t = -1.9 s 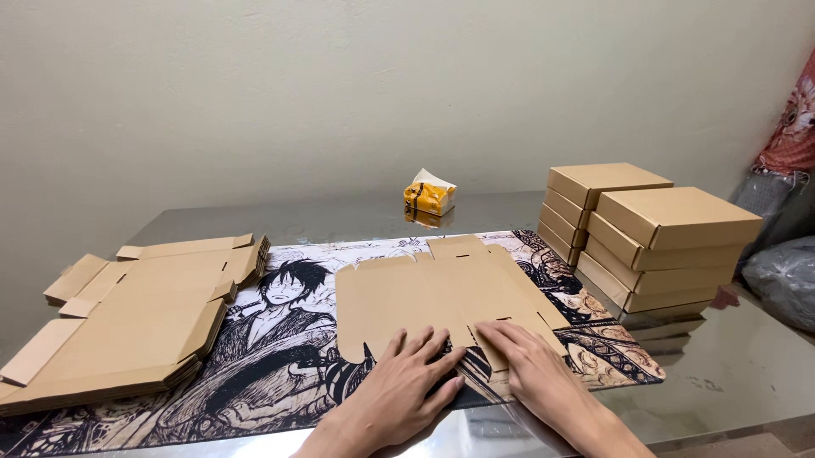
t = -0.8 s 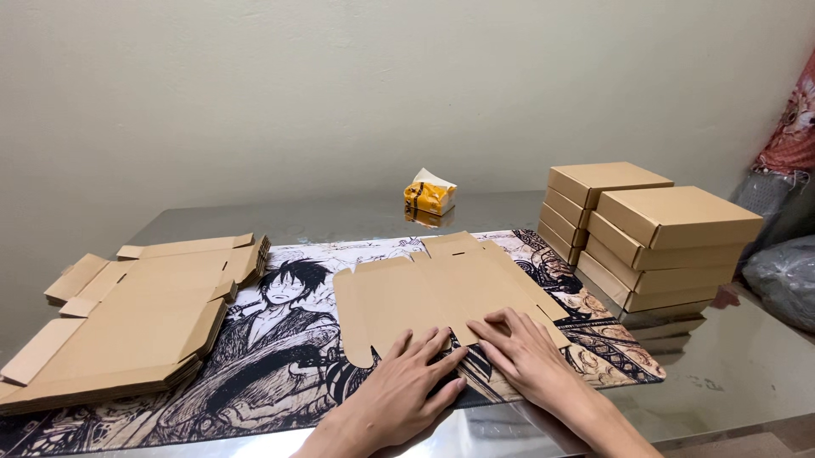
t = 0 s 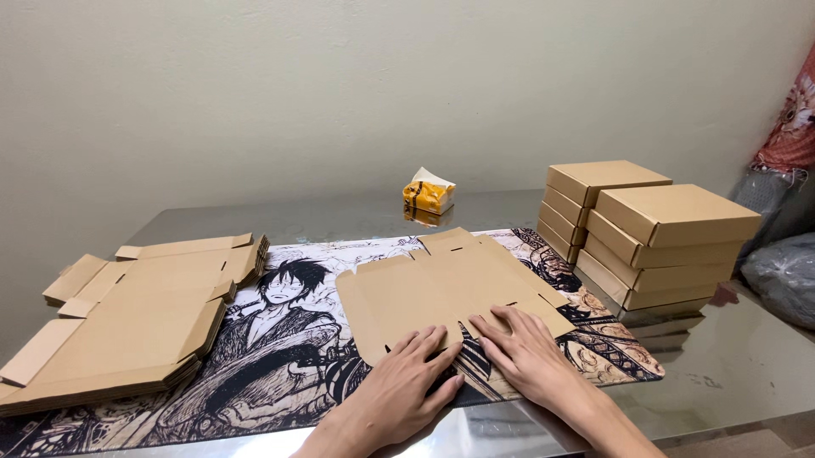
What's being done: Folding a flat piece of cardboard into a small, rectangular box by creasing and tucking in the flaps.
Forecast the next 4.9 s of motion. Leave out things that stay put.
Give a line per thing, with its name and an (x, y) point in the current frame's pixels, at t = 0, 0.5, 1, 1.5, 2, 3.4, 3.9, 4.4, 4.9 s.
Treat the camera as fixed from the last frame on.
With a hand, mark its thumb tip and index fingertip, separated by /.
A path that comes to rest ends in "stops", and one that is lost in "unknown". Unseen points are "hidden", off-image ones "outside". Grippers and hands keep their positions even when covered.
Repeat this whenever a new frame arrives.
flat cardboard box blank: (444, 293) (443, 292) (441, 291) (441, 291) (443, 291) (440, 286) (440, 287) (431, 295) (419, 302)
left hand: (460, 381)/(463, 344) (462, 382)/(463, 347) (464, 383)/(468, 348) (465, 384)/(469, 349) (462, 375)/(456, 357) (466, 379)/(459, 359) (468, 385)/(465, 353) (476, 403)/(475, 362) (486, 439)/(499, 372)
right hand: (483, 343)/(473, 318) (482, 342)/(471, 317) (482, 344)/(470, 317) (476, 351)/(460, 323) (477, 347)/(461, 325) (480, 343)/(466, 316) (477, 346)/(458, 326) (478, 349)/(455, 329) (475, 343)/(465, 324)

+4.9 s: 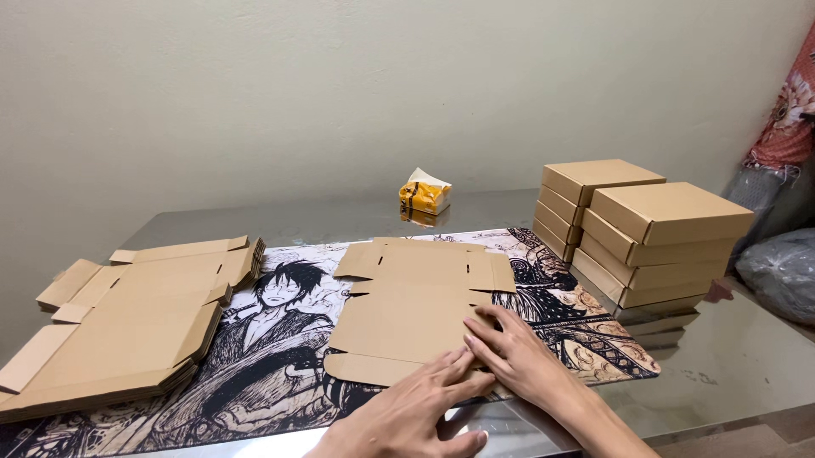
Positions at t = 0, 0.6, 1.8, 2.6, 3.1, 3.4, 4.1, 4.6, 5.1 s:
flat cardboard box blank: (415, 303) (411, 305) (416, 301) (408, 301) (404, 298) (405, 297) (404, 297) (393, 300) (393, 301)
left hand: (483, 439)/(496, 372) (480, 405)/(487, 374) (474, 396)/(478, 359) (474, 397)/(476, 360) (471, 390)/(464, 360) (470, 390)/(462, 362) (470, 390)/(465, 360) (484, 413)/(486, 368) (483, 404)/(481, 364)
right hand: (472, 343)/(462, 324) (476, 342)/(461, 321) (486, 347)/(474, 319) (495, 343)/(475, 319) (493, 334)/(495, 326) (488, 334)/(499, 340) (487, 333)/(495, 338) (491, 336)/(491, 323) (490, 335)/(487, 324)

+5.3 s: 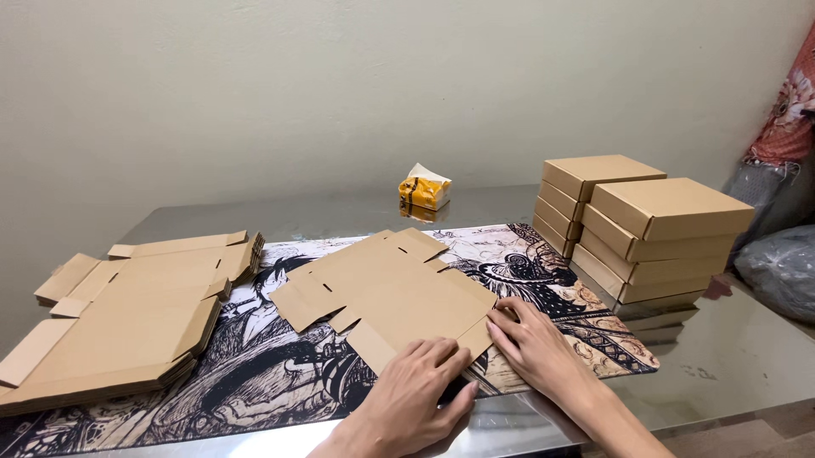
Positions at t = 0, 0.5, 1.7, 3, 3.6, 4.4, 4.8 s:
flat cardboard box blank: (392, 295) (392, 296) (379, 305) (379, 305) (381, 301) (381, 300) (379, 311)
left hand: (475, 387)/(466, 366) (475, 389)/(466, 368) (484, 401)/(477, 375) (477, 381)/(452, 370) (472, 381)/(454, 345) (472, 386)/(455, 340) (480, 399)/(473, 351)
right hand: (489, 330)/(487, 318) (490, 331)/(484, 318) (480, 333)/(473, 320) (478, 336)/(470, 321) (478, 336)/(471, 313) (473, 343)/(466, 320) (482, 333)/(473, 312)

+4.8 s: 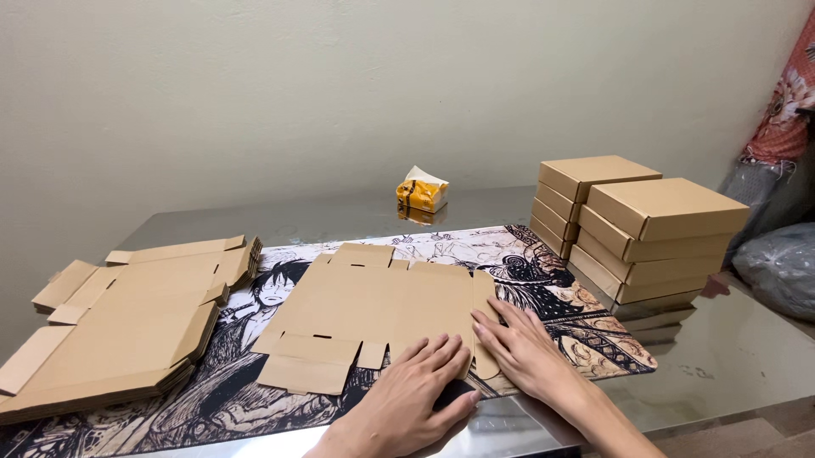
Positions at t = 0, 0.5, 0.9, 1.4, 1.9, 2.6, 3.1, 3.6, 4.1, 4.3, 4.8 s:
flat cardboard box blank: (378, 313) (379, 313) (384, 309) (397, 312) (409, 310) (409, 310) (414, 306) stops
left hand: (479, 400)/(472, 352) (475, 395)/(470, 351) (477, 394)/(468, 350) (473, 388)/(459, 348) (473, 387)/(461, 350) (472, 386)/(462, 343) (465, 379)/(454, 349) (469, 388)/(457, 339) stops
right hand: (481, 334)/(472, 313) (480, 331)/(472, 318) (482, 333)/(476, 315) (500, 327)/(491, 308) (511, 321)/(512, 312) (515, 315)/(525, 324) (516, 315)/(523, 320) (499, 323)/(507, 327) (486, 332)/(489, 333) (482, 335)/(490, 335) (480, 335)/(482, 334)

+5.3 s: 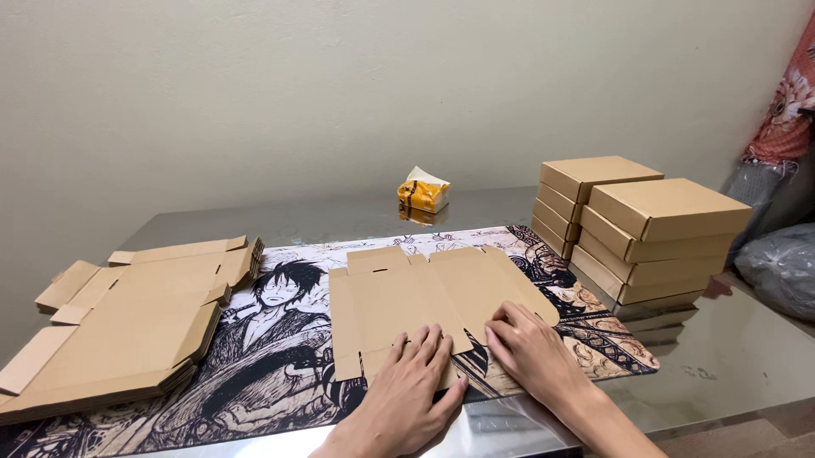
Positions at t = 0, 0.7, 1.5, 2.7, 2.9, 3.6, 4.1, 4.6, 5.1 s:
left hand: (467, 381)/(451, 337) (466, 381)/(451, 338) (465, 381)/(451, 334) (455, 371)/(431, 325) (454, 370)/(432, 325) (455, 372)/(439, 328) (457, 375)/(450, 332) (457, 377)/(453, 334) (446, 376)/(450, 341)
right hand: (486, 334)/(490, 336) (474, 344)/(469, 331) (466, 353)/(454, 333) (465, 354)/(450, 331) (465, 353)/(452, 330) (468, 349)/(454, 327) (482, 348)/(467, 318) (467, 350)/(452, 327) (463, 352)/(448, 329)

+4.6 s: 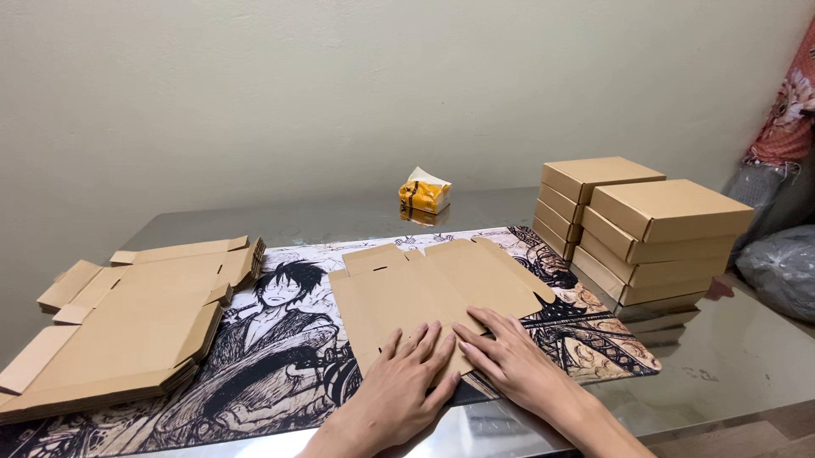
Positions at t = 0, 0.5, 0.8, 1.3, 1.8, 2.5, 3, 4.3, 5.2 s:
flat cardboard box blank: (433, 295) (433, 296) (433, 295) (434, 296) (433, 296) (433, 295) (433, 295) (431, 295) (408, 303)
left hand: (457, 378)/(454, 335) (446, 376)/(451, 341) (426, 376)/(414, 388) (425, 371)/(434, 358) (429, 359)/(431, 360) (422, 358)/(435, 351) (422, 359)/(434, 350) (423, 362)/(417, 338) (453, 395)/(441, 356)
right hand: (467, 351)/(453, 328) (463, 353)/(449, 330) (462, 355)/(452, 336) (456, 358)/(457, 357) (454, 361)/(451, 355) (456, 355)/(456, 353) (454, 358)/(455, 353) (454, 360)/(457, 355) (463, 373)/(471, 315)

